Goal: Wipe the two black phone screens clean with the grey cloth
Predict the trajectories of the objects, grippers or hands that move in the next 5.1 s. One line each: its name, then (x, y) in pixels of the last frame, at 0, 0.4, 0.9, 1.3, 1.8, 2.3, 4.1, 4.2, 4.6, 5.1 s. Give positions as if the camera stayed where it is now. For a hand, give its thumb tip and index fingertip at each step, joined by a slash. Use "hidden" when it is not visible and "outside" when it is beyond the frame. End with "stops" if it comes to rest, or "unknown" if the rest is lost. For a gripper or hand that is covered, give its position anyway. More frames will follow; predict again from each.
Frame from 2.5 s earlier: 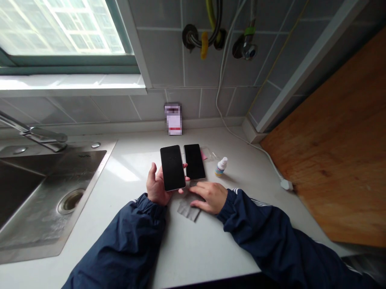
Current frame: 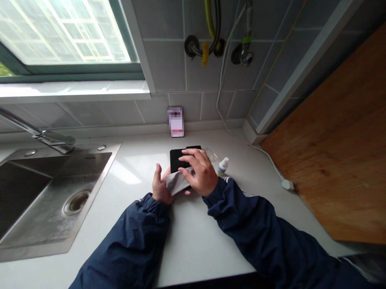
black smartphone with rounded corners: (180, 166) (180, 165) (177, 164) (176, 164) (174, 163) (176, 164) hidden (184, 164) (187, 169) (191, 176)
grey cleaning cloth: (179, 181) (184, 173) (182, 174) (186, 171) (183, 173) (185, 172) (187, 172) (188, 171) (189, 168) (195, 160)
left hand: (160, 163)/(181, 159) (159, 164)/(180, 159) (153, 165)/(178, 157) (153, 165)/(176, 155) (153, 165)/(177, 157) (156, 166)/(179, 157) unknown
right hand: (181, 168)/(179, 161) (179, 206)/(175, 184) (177, 217)/(172, 189) (180, 203)/(178, 179) (179, 206)/(177, 182) (178, 206)/(178, 179) (176, 214)/(177, 181) (178, 207)/(180, 178) (178, 205)/(183, 175) (186, 189)/(193, 164)

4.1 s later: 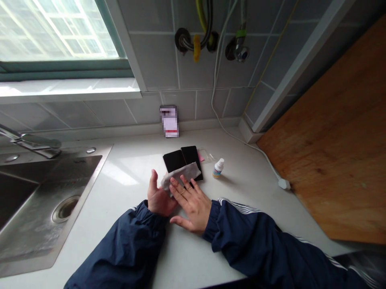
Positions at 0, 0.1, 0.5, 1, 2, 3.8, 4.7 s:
black smartphone with rounded corners: hidden (178, 166) (181, 171) (185, 179) (184, 185) (177, 177) (182, 187)
grey cleaning cloth: (180, 176) (182, 174) (182, 172) (188, 164) (183, 169) (177, 177) (184, 170)
right hand: (170, 220)/(170, 185) (172, 212)/(173, 181) (172, 211)/(176, 178) (179, 194)/(186, 167) (177, 204)/(182, 171) (171, 218)/(169, 189) (178, 203)/(178, 175)

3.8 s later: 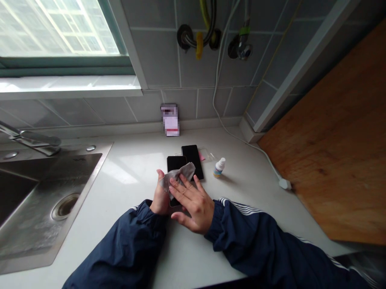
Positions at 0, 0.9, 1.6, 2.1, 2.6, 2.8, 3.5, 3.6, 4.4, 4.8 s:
black smartphone with rounded corners: (178, 176) (183, 187) (181, 187) (178, 180) (182, 187) (182, 187) (183, 188) (183, 189) (178, 181) (177, 180)
grey cleaning cloth: (178, 177) (185, 169) (187, 170) (180, 174) (187, 169) (188, 168) (187, 170) (187, 171) (177, 178) (177, 177)
left hand: (162, 170)/(188, 170) (172, 174)/(189, 170) (169, 172)/(188, 169) (158, 171)/(184, 167) (171, 172)/(187, 167) (176, 175)/(188, 170) (175, 175)/(187, 169) (174, 175)/(187, 170) (158, 171)/(186, 172) (158, 171)/(186, 173)
right hand: (171, 218)/(169, 188) (178, 202)/(179, 174) (178, 208)/(178, 175) (175, 216)/(170, 189) (181, 199)/(180, 173) (183, 194)/(180, 173) (183, 195)/(186, 168) (183, 197)/(185, 169) (174, 219)/(169, 190) (175, 214)/(169, 192)

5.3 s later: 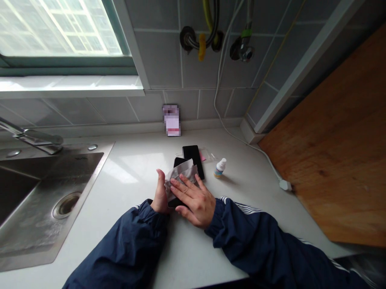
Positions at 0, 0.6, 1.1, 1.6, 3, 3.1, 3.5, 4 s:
grey cleaning cloth: (180, 177) (192, 165) (190, 166) (188, 168) (184, 173) (183, 175) (185, 175) (186, 181)
left hand: (161, 170)/(185, 171) (171, 175)/(191, 170) (169, 177)/(192, 170) (173, 175)/(189, 168) (166, 171)/(187, 166) (167, 170)/(187, 166) (165, 169)/(187, 166) (170, 171)/(191, 168)
right hand: (176, 209)/(171, 187) (184, 193)/(185, 169) (190, 188)/(192, 164) (187, 191)/(188, 167) (188, 190)/(184, 190) (187, 192)/(184, 192) (182, 205)/(179, 199) (185, 206)/(184, 172)

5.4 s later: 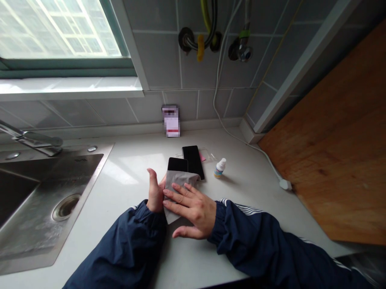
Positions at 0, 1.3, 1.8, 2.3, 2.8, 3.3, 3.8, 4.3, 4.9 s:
black smartphone with rounded corners: (177, 178) (183, 193) (179, 187) (174, 182) (177, 175) (181, 189) (174, 177) (181, 193) (175, 177)
grey cleaning cloth: (179, 189) (188, 180) (187, 178) (185, 176) (179, 188) (187, 181) (177, 188) (191, 173) (176, 193)
left hand: (151, 169)/(181, 167) (174, 178)/(191, 171) (158, 173)/(192, 171) (156, 168)/(186, 166) (156, 167)/(185, 172) (173, 173)/(190, 170) (153, 167)/(180, 166) (171, 172)/(192, 173) (150, 168)/(181, 167)
right hand: (171, 237)/(164, 202) (186, 191)/(187, 166) (190, 188)/(190, 165) (180, 207)/(178, 181) (173, 235)/(166, 201) (182, 204)/(184, 170) (170, 241)/(163, 203) (184, 200)/(186, 168) (168, 251)/(162, 208)

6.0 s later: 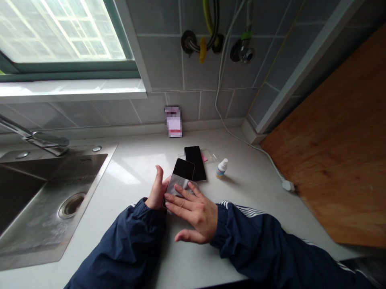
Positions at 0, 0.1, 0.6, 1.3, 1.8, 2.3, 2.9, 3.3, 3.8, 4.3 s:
black smartphone with rounded corners: (180, 178) (180, 178) (182, 190) (174, 177) (171, 173) (168, 172) (172, 173) (176, 176) stops
grey cleaning cloth: (179, 187) (179, 187) (189, 179) (181, 182) (182, 183) (186, 215) (187, 225) stops
left hand: (160, 167)/(188, 171) (161, 167)/(188, 171) (171, 171)/(195, 173) (158, 166)/(181, 164) (157, 165)/(180, 164) (152, 164)/(171, 158) (160, 166)/(180, 163) (164, 167)/(185, 167) (167, 167)/(185, 170) (165, 168)/(186, 172)
right hand: (173, 242)/(166, 204) (173, 236)/(167, 202) (185, 198)/(185, 172) (177, 218)/(171, 198) (185, 206)/(172, 199) (182, 214)/(176, 210) (184, 190)/(187, 185) (179, 201)/(181, 191) (179, 201)/(181, 191) (180, 198)/(183, 190)

